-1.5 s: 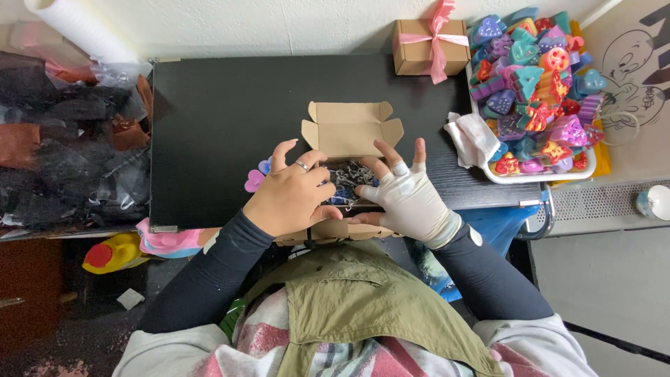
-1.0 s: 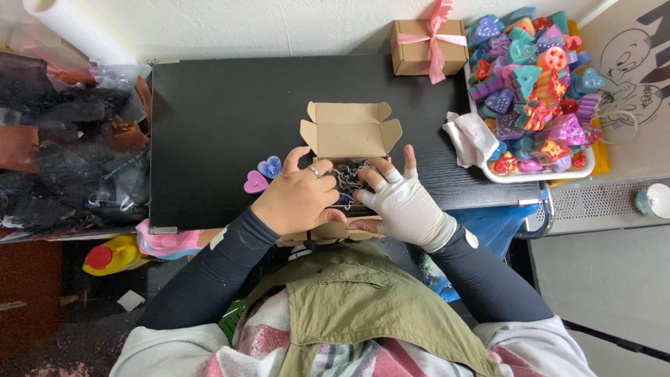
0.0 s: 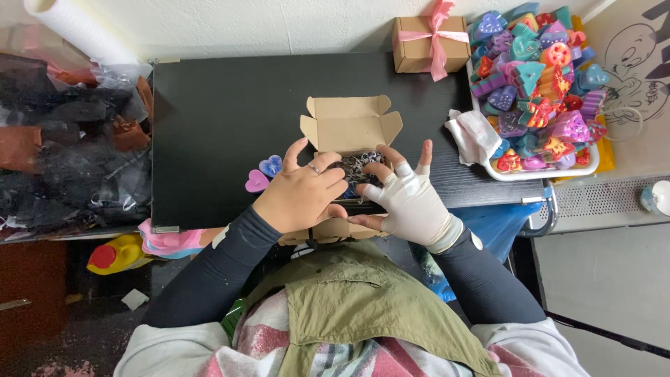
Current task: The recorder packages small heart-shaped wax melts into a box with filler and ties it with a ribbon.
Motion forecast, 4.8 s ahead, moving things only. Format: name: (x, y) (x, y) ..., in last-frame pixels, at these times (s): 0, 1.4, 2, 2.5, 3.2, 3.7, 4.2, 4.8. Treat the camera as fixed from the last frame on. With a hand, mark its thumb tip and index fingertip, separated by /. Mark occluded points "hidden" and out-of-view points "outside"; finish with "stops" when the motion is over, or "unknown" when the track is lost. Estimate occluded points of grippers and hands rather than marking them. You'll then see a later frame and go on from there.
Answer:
left hand: (351, 211)/(340, 184) (361, 217)/(351, 190) (361, 209)/(342, 179) (345, 207)/(332, 194) (344, 206)/(338, 193) (193, 168)/(193, 171) (132, 161)/(113, 161) (124, 80)/(123, 66)
right hand: (354, 221)/(363, 191) (364, 214)/(378, 193) (363, 215)/(377, 194) (365, 213)/(379, 198) (360, 205)/(371, 169) (366, 202)/(376, 188) (367, 198)/(374, 189) (367, 204)/(374, 187)

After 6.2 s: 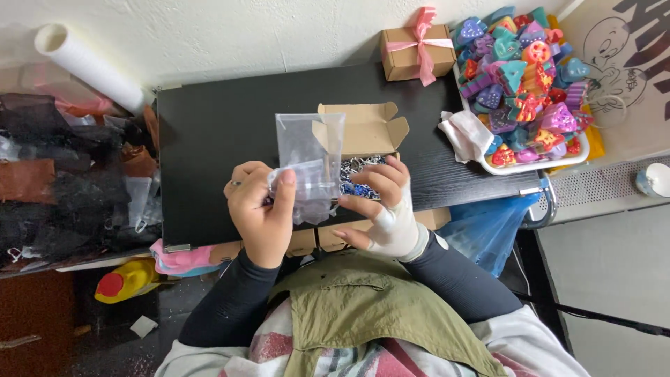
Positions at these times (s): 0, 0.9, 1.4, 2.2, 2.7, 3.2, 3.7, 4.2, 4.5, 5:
white organza pouch: (310, 157) (404, 207) (398, 206) (359, 202) (366, 210) (344, 243) (344, 269) (324, 292) (332, 281) (280, 249)
white organza pouch: (308, 194) (411, 209) (405, 206) (346, 211) (305, 235) (299, 249) (292, 263) (284, 294) (288, 268) (284, 282)
left hand: (295, 171)/(283, 194) (290, 148)/(282, 142) (83, 152)/(41, 149) (332, 207)/(329, 215) (323, 237)/(326, 222) (334, 236)/(331, 220) (304, 237)/(308, 231) (292, 275)/(294, 266) (290, 245)/(303, 225) (303, 266)/(294, 249)
right hand: (335, 229)/(343, 200) (406, 215)/(405, 209) (399, 211)/(401, 205) (384, 196)/(380, 194) (394, 181)/(379, 180) (349, 250)/(346, 225) (350, 253)/(349, 241) (330, 268)/(341, 255) (347, 258)/(358, 242) (266, 198)/(257, 184)

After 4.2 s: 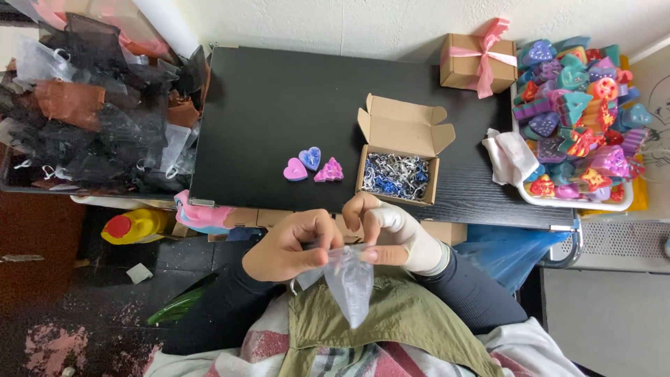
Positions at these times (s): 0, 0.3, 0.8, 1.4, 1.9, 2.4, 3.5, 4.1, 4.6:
blue heart wax melt: (310, 158) (310, 158) (310, 158) (316, 152) (320, 148) (344, 159) (368, 215) (374, 260) (358, 236)
white organza pouch: (350, 283) (358, 274) (306, 231) (291, 217) (300, 205) (318, 210) (372, 215) (382, 256) (369, 229)
white organza pouch: (310, 275) (316, 251) (305, 264) hidden hidden hidden hidden (351, 270) hidden
left hand: (324, 258)/(323, 250) (326, 229)/(337, 212) (327, 253)/(321, 233) (305, 223)/(292, 203) (313, 213)/(301, 189) (317, 215)/(315, 186) (381, 229)/(369, 207) (383, 231)/(383, 244) (354, 187)/(365, 202)
right hand: (362, 260)/(373, 251) (380, 254)/(394, 241) (306, 177)/(301, 160) (314, 172)/(298, 146) (323, 165)/(316, 143) (345, 164)/(345, 147) (370, 242)/(383, 224) (399, 262)/(413, 249) (419, 276)/(445, 271)

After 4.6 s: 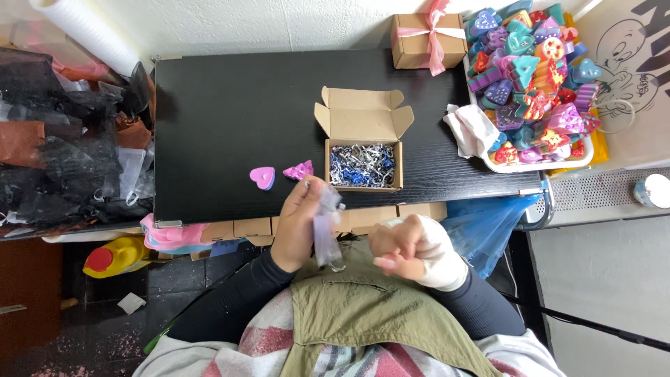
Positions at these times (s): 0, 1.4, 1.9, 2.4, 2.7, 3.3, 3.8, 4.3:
blue heart wax melt: (325, 232) (378, 177) (342, 160) (344, 156) (342, 157) (337, 154) stops
pink heart wax melt: (262, 177) (262, 177) (262, 177) (262, 177) (262, 177) (341, 225) (380, 218) (347, 238)
white organza pouch: (327, 225) (378, 173) (343, 155) (344, 151) (342, 152) (338, 148) stops
white organza pouch: hidden hidden hidden hidden hidden (302, 264) (328, 242) hidden
left hand: (313, 184)/(328, 198) (340, 193)/(335, 187) (335, 194)/(340, 188) (334, 196)/(316, 170) (290, 195)/(249, 161) (346, 246)/(351, 202) (348, 204)/(332, 153) (334, 194)/(316, 169)
right hand: (383, 264)/(408, 254) (390, 168)/(394, 158) (340, 152)/(344, 136) (348, 153)/(363, 115) (349, 147)/(358, 138) (367, 189)/(351, 186) (399, 231)/(367, 203) (348, 262)/(335, 226)

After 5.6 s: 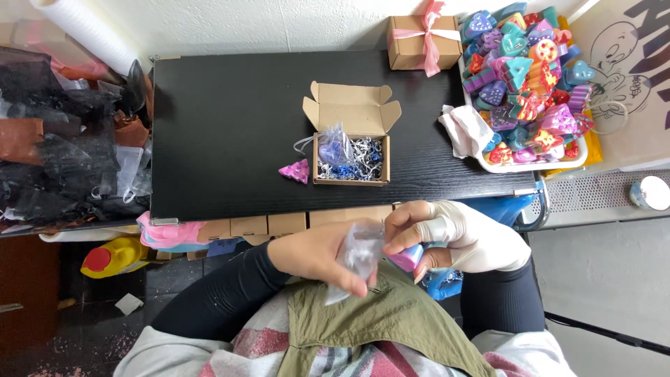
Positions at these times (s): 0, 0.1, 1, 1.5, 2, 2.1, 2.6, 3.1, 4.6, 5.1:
pink heart wax melt: (406, 256) (409, 258) (360, 239) (347, 253) (327, 257) (320, 256) (344, 229) (392, 171) (369, 153) (369, 153)
magenta tree-shaped wax melt: (296, 171) (296, 171) (296, 171) (296, 171) (296, 171) (296, 171) (296, 171) (296, 171) (297, 171) (354, 244)
white organza pouch: (354, 262) (361, 260) (354, 244) (353, 253) (340, 248) (333, 253) (353, 221) (396, 159) (367, 148) (367, 148)
left hand: (364, 293)/(393, 250) (366, 293)/(387, 259) (368, 268)/(373, 234) (357, 250)/(365, 242) (327, 202)/(355, 212) (315, 195)/(347, 202) (323, 181)/(340, 180) (352, 191)/(344, 183) (302, 183)/(287, 166) (345, 246)/(359, 223)
right hand: (416, 284)/(391, 251) (419, 283)/(392, 256) (370, 279)/(379, 242) (364, 258)/(380, 239) (379, 249)/(392, 239) (394, 256)/(413, 252) (356, 257)/(348, 202) (393, 167)/(403, 160) (390, 196)/(395, 191) (365, 221)/(330, 202)

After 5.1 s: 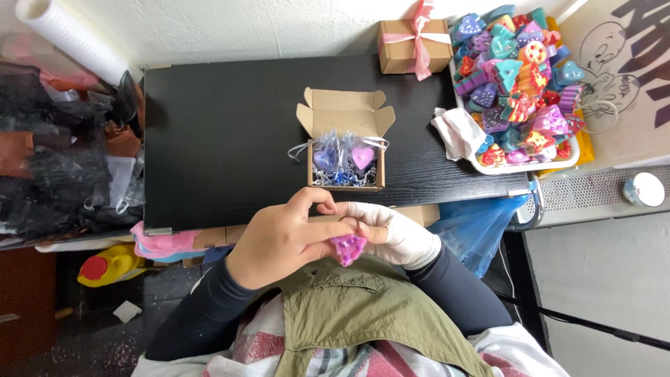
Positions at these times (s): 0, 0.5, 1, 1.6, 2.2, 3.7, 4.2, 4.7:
magenta tree-shaped wax melt: (349, 248) (369, 244) (348, 259) (374, 264) (377, 262) (347, 228) (339, 228) (320, 246)
black organza pouch: hidden (294, 209) (324, 243) (334, 262) (336, 242) (343, 236) (339, 234) (329, 243)
left hand: (340, 250)/(354, 227) (298, 216)/(300, 152) (272, 182)/(336, 162) (342, 243)/(344, 224) (343, 266)/(330, 222) (362, 252)/(334, 175) (346, 250)/(346, 187) (331, 221)/(335, 230)
right hand: (359, 225)/(325, 206) (383, 253)/(360, 230) (349, 279)/(330, 261) (379, 288)/(365, 266) (377, 284)/(364, 261) (348, 236)/(359, 218) (346, 248)/(355, 231) (351, 249)/(359, 240)

